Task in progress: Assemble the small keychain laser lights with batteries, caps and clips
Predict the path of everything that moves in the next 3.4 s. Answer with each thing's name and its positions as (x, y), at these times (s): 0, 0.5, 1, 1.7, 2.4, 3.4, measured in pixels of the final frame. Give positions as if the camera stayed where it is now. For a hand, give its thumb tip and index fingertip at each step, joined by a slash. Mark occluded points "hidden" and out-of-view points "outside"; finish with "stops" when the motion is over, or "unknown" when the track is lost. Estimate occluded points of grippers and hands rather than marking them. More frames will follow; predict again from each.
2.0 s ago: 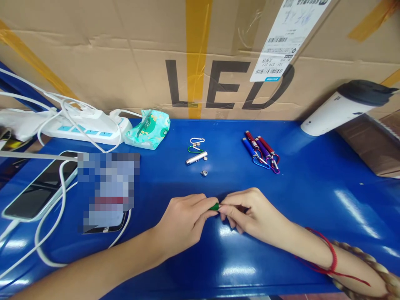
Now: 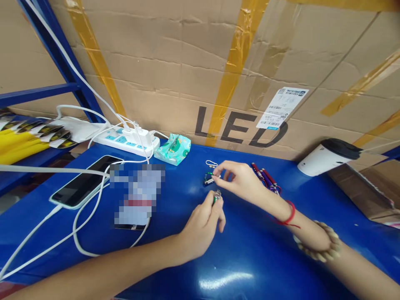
green carabiner clip: (209, 177) (233, 206) (232, 210) (236, 205) (233, 208) (233, 204)
left hand: (221, 198)/(223, 213) (224, 192)/(218, 201) (223, 198)/(215, 201) (226, 202)/(219, 207) stops
right hand: (214, 177)/(214, 177) (237, 208)/(236, 207) (235, 217)/(230, 205) (239, 209)/(235, 205) (236, 208)/(230, 208) (234, 214)/(226, 196)

